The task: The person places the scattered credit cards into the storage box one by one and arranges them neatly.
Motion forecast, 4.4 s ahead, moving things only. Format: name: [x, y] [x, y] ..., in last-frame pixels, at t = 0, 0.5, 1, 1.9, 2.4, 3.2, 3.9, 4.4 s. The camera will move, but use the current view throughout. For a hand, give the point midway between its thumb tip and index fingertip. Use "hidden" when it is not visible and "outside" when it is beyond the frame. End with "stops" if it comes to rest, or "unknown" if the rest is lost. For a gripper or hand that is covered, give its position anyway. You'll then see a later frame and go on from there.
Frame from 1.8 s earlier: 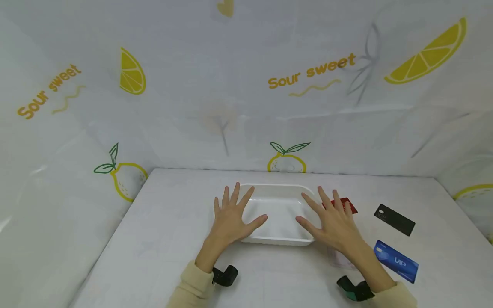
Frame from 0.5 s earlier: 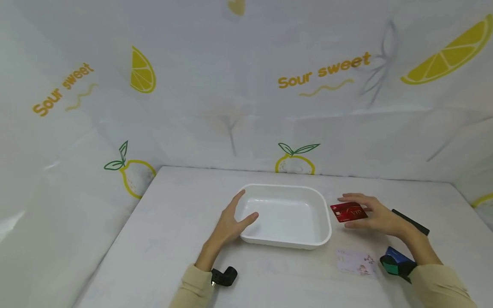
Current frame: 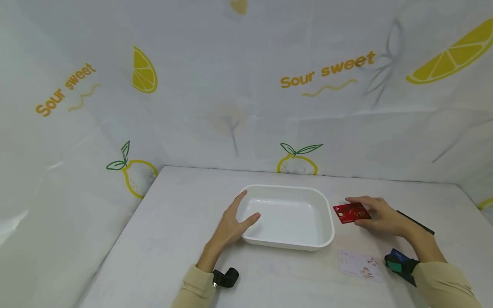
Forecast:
red VIP card: [352, 212] [351, 213] [354, 213] [357, 215] [357, 211] [339, 201] [292, 202] [270, 203]
right hand: [356, 213] [353, 214] [355, 215] [357, 218] [355, 215] [338, 203] [292, 204] [272, 205]

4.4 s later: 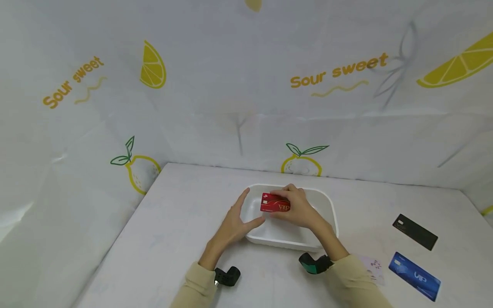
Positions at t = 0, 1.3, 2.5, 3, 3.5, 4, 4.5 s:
red VIP card: [276, 203] [262, 209] stops
right hand: [277, 205] [263, 212] [264, 213] [269, 206] [294, 214] [323, 232] [345, 250]

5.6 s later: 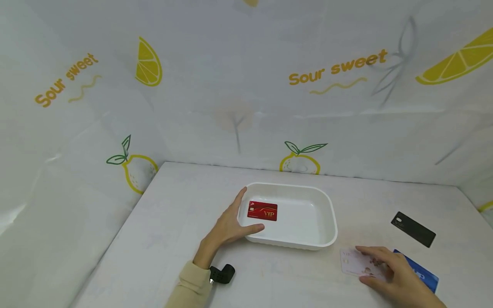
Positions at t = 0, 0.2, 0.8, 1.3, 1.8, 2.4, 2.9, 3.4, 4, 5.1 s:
pale pink floral card: [362, 264] [362, 264] [362, 265] [363, 265] [363, 267] [367, 251] [355, 231] [336, 218] [314, 206] [297, 214]
right hand: [363, 266] [363, 266] [362, 266] [362, 266] [363, 268] [368, 252] [357, 234] [338, 219] [314, 210] [300, 217]

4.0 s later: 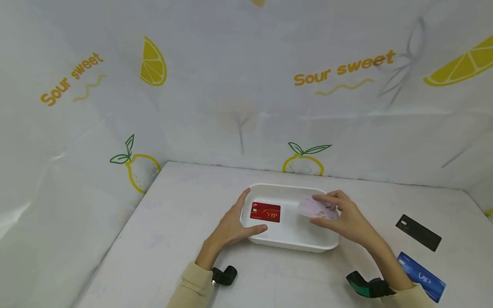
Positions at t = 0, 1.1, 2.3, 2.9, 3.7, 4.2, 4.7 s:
pale pink floral card: [318, 208] [301, 215] stops
right hand: [318, 211] [303, 218] [305, 217] [305, 214] [312, 213] [327, 219] [363, 242]

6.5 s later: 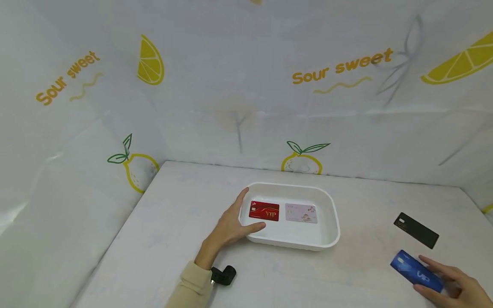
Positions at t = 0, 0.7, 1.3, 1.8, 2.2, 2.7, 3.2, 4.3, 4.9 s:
blue VIP card: [417, 271] [420, 272] [419, 269] [401, 253] [374, 242] [323, 224] [291, 218] [270, 222] [267, 227]
right hand: [425, 277] [425, 278] [421, 273] [403, 252] [375, 243] [327, 225] [294, 220] [273, 225] [269, 231]

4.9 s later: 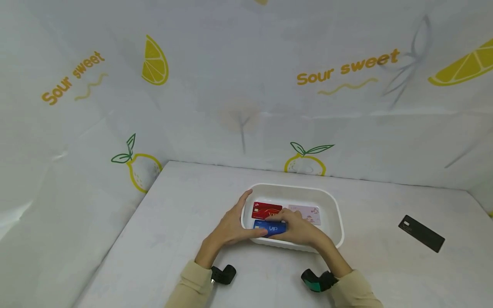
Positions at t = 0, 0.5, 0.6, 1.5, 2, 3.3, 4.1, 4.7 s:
right hand: [272, 232] [270, 232] [270, 232] [279, 221] [293, 218] [363, 211] [409, 221] [430, 230]

